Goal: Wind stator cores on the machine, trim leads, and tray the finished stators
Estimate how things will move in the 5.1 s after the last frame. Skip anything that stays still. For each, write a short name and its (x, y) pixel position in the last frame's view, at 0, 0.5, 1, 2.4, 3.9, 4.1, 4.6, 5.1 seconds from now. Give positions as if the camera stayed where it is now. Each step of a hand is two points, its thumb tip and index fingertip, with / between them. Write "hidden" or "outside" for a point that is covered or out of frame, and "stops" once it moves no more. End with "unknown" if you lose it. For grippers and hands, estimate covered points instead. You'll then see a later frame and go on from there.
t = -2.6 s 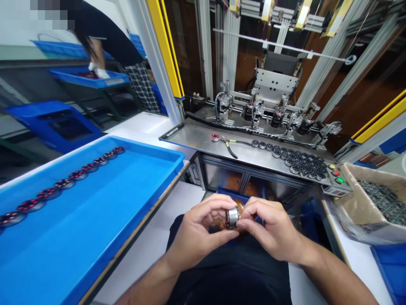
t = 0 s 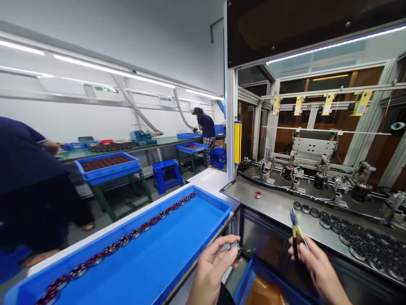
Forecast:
wound stator with red and copper coils: (236, 251) (266, 248) (262, 252) (269, 263) (269, 273) (268, 271) (266, 275) (263, 270)
wire cutters with green and black handles: (297, 231) (293, 294) (282, 283) (288, 293) (287, 290) (289, 288) (301, 297) (289, 285)
left hand: (237, 247)/(237, 240) (263, 262)/(258, 242) (263, 269)/(259, 246) (263, 276)/(266, 263) (262, 292)/(269, 275) (263, 290)/(267, 275) (260, 290)/(265, 278) (256, 289)/(261, 274)
right hand: (299, 242)/(289, 232) outside/(282, 289) outside/(273, 279) outside/(277, 288) outside/(276, 290) outside/(279, 290) outside outside

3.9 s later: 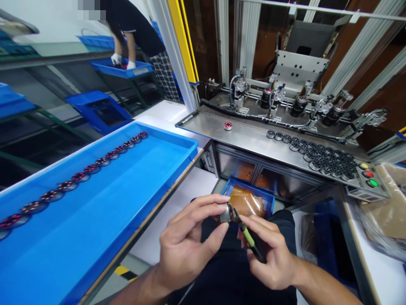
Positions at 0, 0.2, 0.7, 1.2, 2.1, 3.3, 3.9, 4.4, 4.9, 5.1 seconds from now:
wound stator with red and copper coils: (226, 213) (225, 212) (223, 215) (219, 210) (220, 212) (180, 205) (124, 224) outside outside outside
wire cutters with green and black handles: (247, 236) (251, 232) (265, 246) (253, 248) (252, 241) (261, 234) (251, 134) (245, 132) (240, 131) (239, 131)
left hand: (221, 223)/(227, 212) (223, 222)/(226, 211) (220, 219)/(224, 215) (216, 218)/(216, 214) (217, 221)/(214, 215) (179, 213)/(194, 176) (156, 228)/(146, 197) (19, 233)/(12, 232) outside (61, 187)/(47, 171)
right hand: (251, 257)/(238, 217) (252, 254)/(242, 217) (272, 278)/(252, 228) (262, 297)/(242, 235) (257, 279)/(233, 233) (265, 261)/(259, 226) (251, 142)/(253, 138) unknown

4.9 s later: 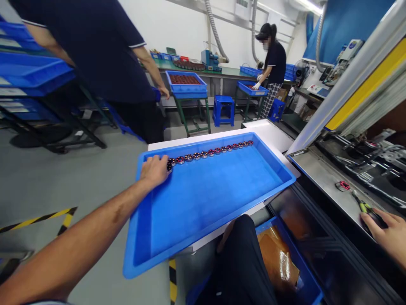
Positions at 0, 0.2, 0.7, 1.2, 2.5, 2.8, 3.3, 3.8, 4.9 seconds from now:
wire cutters with green and black handles: (366, 208) (358, 207) (349, 204) (381, 220) stops
wound stator with red coils: (343, 186) (343, 186) (340, 186) (385, 256) outside outside outside outside outside
left hand: (172, 171)/(171, 162) (215, 167)/(215, 152) (355, 187)/(352, 182) outside outside outside outside outside outside
right hand: (362, 214)/(364, 211) (363, 214)/(364, 210) (361, 215)/(366, 214) outside/(403, 239) outside outside outside outside outside

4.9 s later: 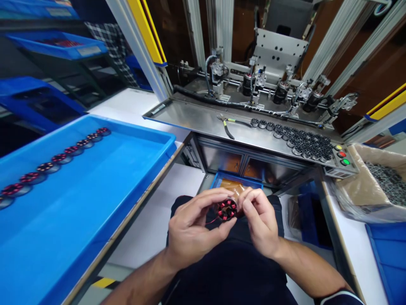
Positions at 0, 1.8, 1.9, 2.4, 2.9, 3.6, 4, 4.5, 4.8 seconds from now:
wound stator with red coils: (227, 210) (205, 220) (197, 220) (212, 218) (216, 213) (226, 228) (226, 220) (220, 217) (218, 213)
left hand: (232, 218)/(229, 198) (212, 241)/(208, 206) (209, 244)/(206, 209) (225, 231)/(222, 201) (225, 222)/(218, 198) (234, 249)/(236, 210) (230, 244)/(236, 203) (234, 230)/(216, 204) (232, 227)/(212, 206)
right hand: (245, 203)/(245, 207) (225, 226)/(225, 227) (227, 223)/(219, 225) (234, 223)/(222, 228) (234, 224)/(232, 230) (229, 266)/(222, 237) (242, 234)/(232, 245) (246, 225)/(234, 224) (241, 216)/(231, 223)

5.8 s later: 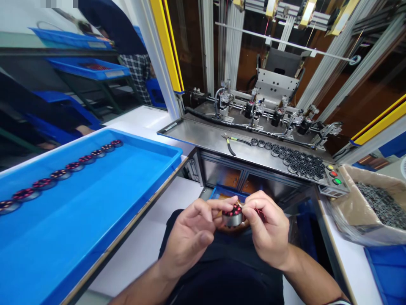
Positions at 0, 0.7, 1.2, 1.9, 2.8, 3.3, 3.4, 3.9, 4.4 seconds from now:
wound stator with red coils: (233, 215) (231, 217) (236, 223) (242, 225) (234, 222) (226, 215) (228, 219) (230, 216) (237, 219)
left hand: (208, 235)/(211, 225) (234, 236)/(228, 217) (233, 235)/(232, 212) (239, 229)/(248, 221) (223, 252)/(216, 216) (222, 235)/(224, 211) (204, 228)/(211, 202) (218, 232)/(224, 202) (232, 222)/(251, 218)
right hand: (245, 206)/(241, 218) (247, 212)/(243, 226) (242, 212)/(242, 226) (257, 227)/(249, 229) (252, 219)/(246, 225) (247, 213)/(241, 220) (245, 212)/(241, 221) (250, 212)/(247, 220) (252, 218)/(248, 224)

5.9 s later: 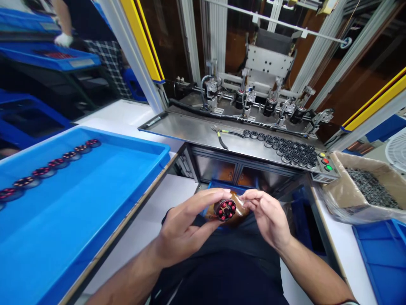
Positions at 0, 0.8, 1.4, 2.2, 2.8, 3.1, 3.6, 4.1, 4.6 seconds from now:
wire cutters with green and black handles: (221, 134) (221, 134) (221, 134) (221, 134) (221, 134) (221, 134) (219, 133) (238, 146) (247, 236)
wound stator with red coils: (225, 209) (233, 223) (225, 219) (226, 219) (205, 245) (181, 244) (161, 194) (171, 200) (215, 199)
left hand: (218, 221)/(221, 196) (227, 229)/(213, 192) (220, 235)/(231, 204) (233, 232)/(231, 211) (211, 250)/(225, 230) (189, 257)/(193, 237) (159, 197)/(162, 184) (168, 198)/(170, 191) (219, 206)/(215, 187)
right hand: (259, 201)/(247, 198) (241, 233)/(237, 228) (239, 243)/(245, 216) (230, 228)/(235, 231) (205, 246)/(225, 241) (209, 214)/(222, 214) (216, 141)/(223, 132) (240, 147)/(232, 147) (242, 260)/(239, 219)

